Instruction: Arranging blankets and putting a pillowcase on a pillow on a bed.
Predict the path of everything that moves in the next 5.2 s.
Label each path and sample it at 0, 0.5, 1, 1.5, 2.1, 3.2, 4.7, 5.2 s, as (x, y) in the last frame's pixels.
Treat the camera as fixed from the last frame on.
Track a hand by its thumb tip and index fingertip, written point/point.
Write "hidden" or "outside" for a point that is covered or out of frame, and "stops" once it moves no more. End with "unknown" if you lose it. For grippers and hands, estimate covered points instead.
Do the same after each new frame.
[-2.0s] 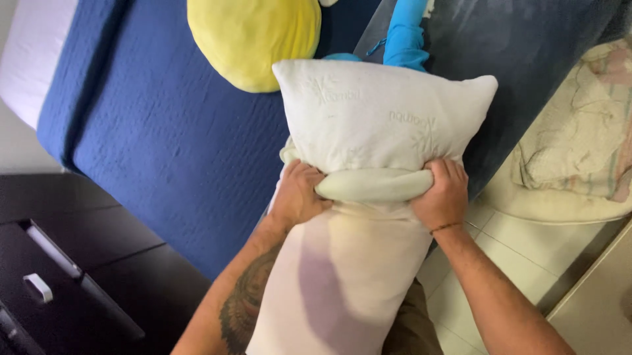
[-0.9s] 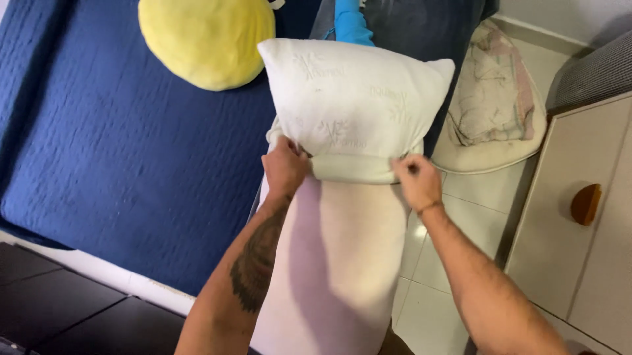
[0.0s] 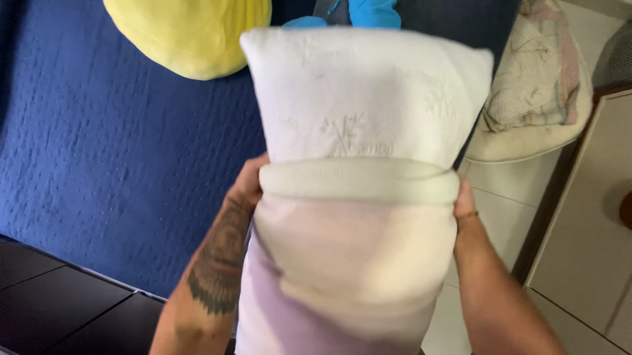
white bamboo-print pillow: (360, 133) (371, 156) (391, 213) (374, 259) (369, 152) (388, 166) (422, 125) (388, 148)
cream pillowcase with rolled edge: (351, 256) (370, 308) outside outside (352, 306) (359, 317) (350, 290) (348, 326)
left hand: (276, 156)/(293, 149) (246, 210)/(281, 210) (246, 290)/(258, 258) (288, 300)/(287, 293) (324, 291)/(309, 289) (316, 249)/(315, 247) (314, 305)/(310, 287) (344, 208)/(330, 163)
right hand: (449, 170)/(422, 169) (498, 259)/(465, 243) outside/(519, 312) outside/(482, 344) (402, 351)/(405, 331) (390, 254)/(393, 233) (413, 284)/(423, 255) (416, 226)/(446, 179)

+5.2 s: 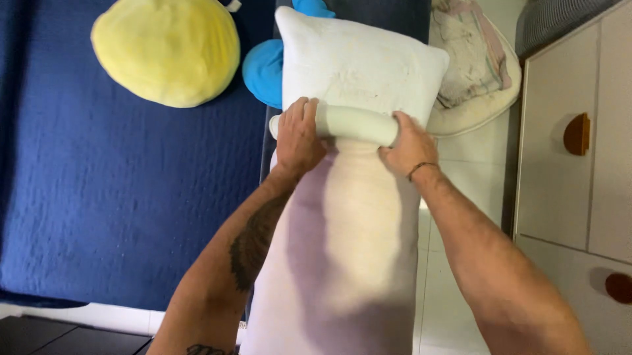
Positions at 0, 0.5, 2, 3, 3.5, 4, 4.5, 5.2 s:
white bamboo-print pillow: (355, 91) (326, 136) (323, 136) (433, 183) (464, 261) (431, 247) (395, 171) (387, 184)
cream pillowcase with rolled edge: (341, 232) (323, 259) (315, 260) (414, 328) outside outside (394, 295) (381, 320)
left hand: (328, 140)/(317, 101) (299, 209)/(294, 186) (250, 161)/(248, 150) (316, 287)/(320, 259) (363, 347)/(355, 326) (379, 345)/(359, 314) (360, 293)/(350, 262) (326, 231)/(330, 233)
right hand: (381, 150)/(397, 114) (363, 184)/(362, 165) (382, 171)/(388, 157) (548, 261)/(518, 247) (511, 350)/(520, 308) (484, 331)/(494, 303) (437, 292)/(436, 271) (380, 291)/(377, 259)

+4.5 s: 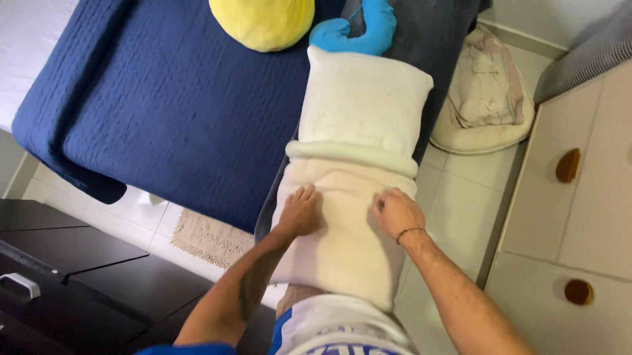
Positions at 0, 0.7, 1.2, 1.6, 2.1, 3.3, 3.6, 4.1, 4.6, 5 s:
white bamboo-print pillow: (360, 123) (355, 138) (348, 103) (328, 78) (370, 85) (347, 126) (344, 143) (347, 137) (330, 140) (321, 151)
cream pillowcase with rolled edge: (344, 222) (330, 238) (323, 230) (295, 197) (336, 196) (333, 224) (332, 244) (327, 235) (309, 234) (292, 239)
left hand: (319, 220)/(317, 196) (304, 172)/(307, 182) (294, 151)/(297, 149) (323, 174)/(323, 156) (311, 245)/(311, 214) (314, 186)/(316, 166) (303, 193)/(304, 187) (296, 209)/(300, 187) (282, 167)/(275, 164) (259, 164)/(260, 162)
right hand: (374, 216)/(378, 204) (331, 204)/(334, 184) (347, 182)/(354, 172) (365, 163)/(362, 154) (353, 209)/(359, 200) (368, 184)/(375, 168) (373, 197)/(373, 188) (368, 217)/(366, 199) (360, 178)/(369, 177) (356, 187)/(361, 188)

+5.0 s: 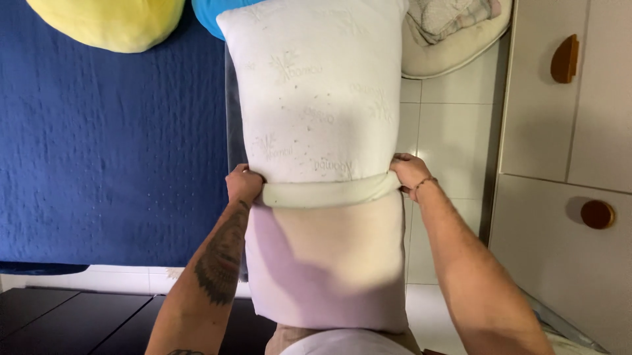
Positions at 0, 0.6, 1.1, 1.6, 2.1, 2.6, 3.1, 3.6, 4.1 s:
white bamboo-print pillow: (322, 128) (340, 115) (391, 119) (419, 164) (409, 133) (408, 116) outside (436, 65) (387, 79)
cream pillowcase with rolled edge: (328, 251) (349, 241) (396, 251) (414, 283) (391, 259) (401, 245) (362, 235) (383, 222) (359, 232)
left hand: (253, 172)/(252, 166) (261, 198)/(278, 195) (317, 217)/(325, 199) (369, 267)/(360, 252) (328, 197)/(312, 192) (329, 188)/(328, 181) (426, 136)/(400, 66) (386, 232)/(363, 187) (325, 167)/(313, 142)
right hand: (384, 165)/(388, 158) (431, 178)/(414, 178) (475, 197)/(475, 173) (485, 244)/(494, 233) (457, 260)/(461, 239) (496, 164)/(487, 172) (462, 120)/(432, 121) (443, 171)/(439, 156) (417, 174)/(432, 141)

